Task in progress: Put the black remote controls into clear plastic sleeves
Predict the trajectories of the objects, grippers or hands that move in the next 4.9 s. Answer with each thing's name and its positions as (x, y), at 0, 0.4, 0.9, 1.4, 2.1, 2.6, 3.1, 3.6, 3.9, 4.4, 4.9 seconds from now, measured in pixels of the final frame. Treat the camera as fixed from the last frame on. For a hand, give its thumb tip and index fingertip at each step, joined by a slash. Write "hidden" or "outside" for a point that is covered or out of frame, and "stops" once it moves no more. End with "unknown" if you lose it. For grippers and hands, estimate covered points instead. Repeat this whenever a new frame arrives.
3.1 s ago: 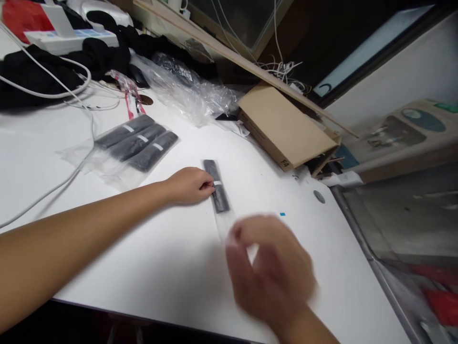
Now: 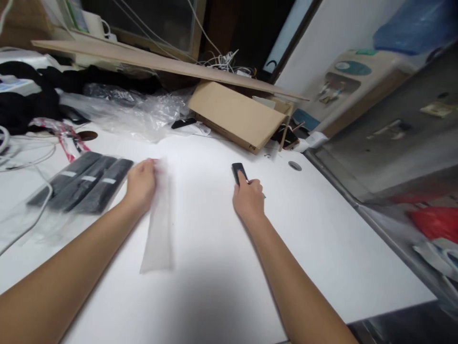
black remote control: (242, 181) (241, 180) (244, 190) stops
black remote control: (107, 185) (107, 185) (107, 185) (107, 185) (107, 185) (124, 191) (145, 195) (171, 212) (171, 215) (173, 214) (166, 217)
clear plastic sleeve: (160, 216) (164, 213) (184, 197) (194, 194) (200, 190) stops
clear plastic sleeve: (98, 198) (98, 198) (98, 198) (98, 198) (98, 198) (112, 210) (133, 218) (175, 237) (175, 236) (172, 230) (155, 219)
left hand: (152, 158)/(161, 162) (158, 159)/(166, 159) (163, 157)/(159, 155) (173, 158)/(171, 167) (124, 173)/(108, 167) (146, 187)/(126, 182) (159, 196)/(146, 189) (164, 168)/(168, 189) (154, 166)/(166, 185) (154, 164)/(160, 195) (128, 147)/(147, 177)
right hand: (238, 186)/(240, 173) (235, 181)/(237, 173) (198, 198)/(203, 191) (218, 189)/(234, 203) (218, 190)/(224, 204) (219, 192)/(222, 201) (206, 196)/(204, 201) (170, 236)/(174, 227) (174, 236)/(177, 228) (175, 245)/(176, 234) (172, 266)/(177, 237)

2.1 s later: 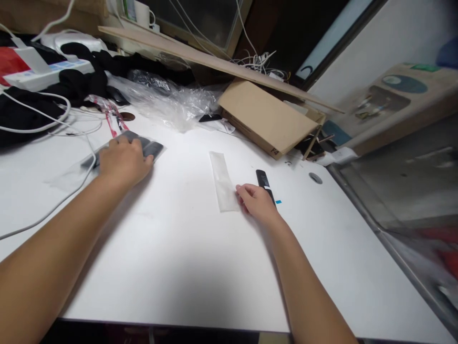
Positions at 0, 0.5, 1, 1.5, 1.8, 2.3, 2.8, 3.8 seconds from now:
black remote control: (147, 158) (155, 171) (172, 178) (203, 196) (201, 198) (206, 198) (202, 200) (199, 202)
clear plastic sleeve: (143, 163) (146, 186) (162, 196) (209, 217) (208, 217) (209, 211) (201, 200) (183, 177)
left hand: (158, 154)/(144, 147) (173, 171)/(157, 163) (183, 181)/(172, 173) (200, 154)/(197, 174) (191, 152)/(195, 171) (194, 149)/(193, 178) (179, 129)/(187, 159) (146, 121)/(160, 122)
right hand: (238, 186)/(241, 201) (239, 188)/(241, 197) (231, 188)/(226, 192) (198, 215)/(199, 209) (200, 216)/(200, 211) (201, 224)/(199, 216) (195, 241)/(199, 219) (196, 227)/(197, 203)

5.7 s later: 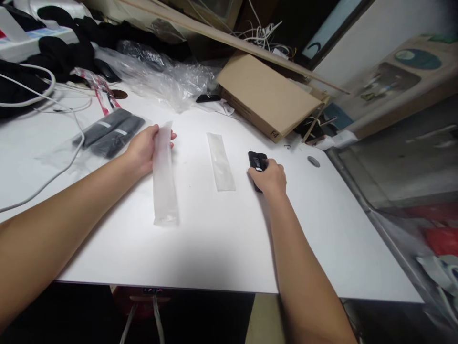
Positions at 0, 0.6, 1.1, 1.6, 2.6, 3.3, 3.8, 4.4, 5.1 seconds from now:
black remote control: (257, 169) (265, 174) stops
clear plastic sleeve: (165, 175) (164, 176) hidden hidden (177, 162) (195, 152) (216, 158) (213, 160) (195, 187)

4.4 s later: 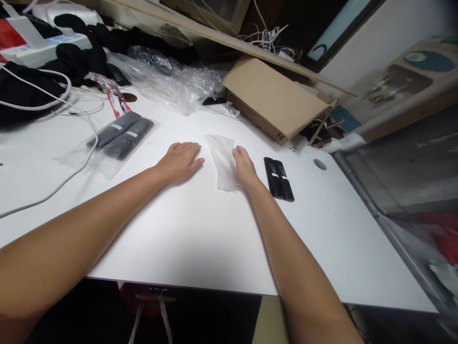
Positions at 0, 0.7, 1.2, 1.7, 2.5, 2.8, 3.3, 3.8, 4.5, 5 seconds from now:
black remote control: (129, 138) (129, 138) (142, 140) (142, 147) (215, 175) (219, 181) (225, 185) (228, 184) (234, 194) (244, 198)
clear plastic sleeve: (223, 163) (207, 190) stops
clear plastic sleeve: (121, 147) (121, 147) (133, 151) (135, 163) (222, 182) (224, 185) (225, 185) (222, 175) (227, 177) (233, 170)
left hand: (202, 159)/(202, 150) (164, 137)/(157, 123) (171, 143)/(150, 129) (168, 133)/(158, 136) (192, 118)/(202, 145) (197, 126)/(188, 153) (202, 135)/(191, 158) (210, 133)/(201, 153) (220, 147)/(212, 161) (220, 128)/(229, 149)
right hand: (234, 150)/(234, 149) (234, 150)/(231, 149) (242, 160)/(240, 157) (240, 158)/(237, 160) (215, 187)/(214, 190) (216, 193)/(209, 193) (220, 193)/(211, 197) (224, 193)/(222, 195) (227, 206)/(227, 199) (240, 218)/(234, 203)

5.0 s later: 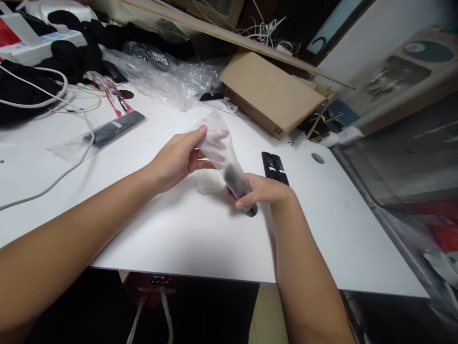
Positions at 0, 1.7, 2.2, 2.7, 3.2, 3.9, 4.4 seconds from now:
black remote control: (240, 189) (260, 168) stops
clear plastic sleeve: (223, 156) hidden (166, 146) (167, 144) (167, 144) (190, 146) (192, 152)
right hand: (237, 209)/(231, 196) (255, 164)/(261, 162) (260, 191)/(255, 170) (264, 192)/(255, 169) (180, 169)/(188, 151) (218, 153)/(222, 162) (222, 150)/(222, 162)

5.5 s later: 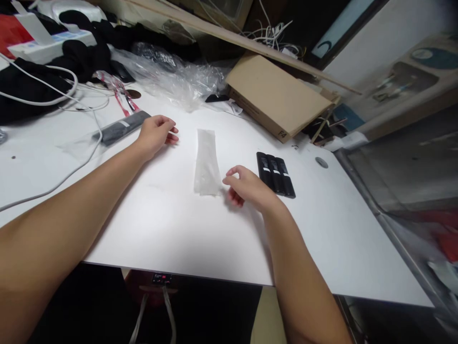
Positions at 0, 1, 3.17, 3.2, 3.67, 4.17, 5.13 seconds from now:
black remote control: (123, 127) (123, 127) (195, 147) (198, 150) (202, 155) (242, 150) (256, 158)
clear plastic sleeve: (110, 134) (110, 134) (196, 166) (199, 170) (209, 170) (249, 163) (267, 159)
left hand: (175, 123)/(174, 125) (162, 129)/(165, 124) (201, 113)/(193, 128) (201, 114)/(193, 130) (180, 99)/(189, 127) (244, 87)/(238, 128) (281, 93)/(260, 127)
right hand: (223, 180)/(227, 177) (190, 139)/(204, 133) (203, 167)/(207, 171) (204, 168)/(207, 171) (206, 176)/(207, 175) (244, 177)/(231, 173) (242, 189)/(233, 179)

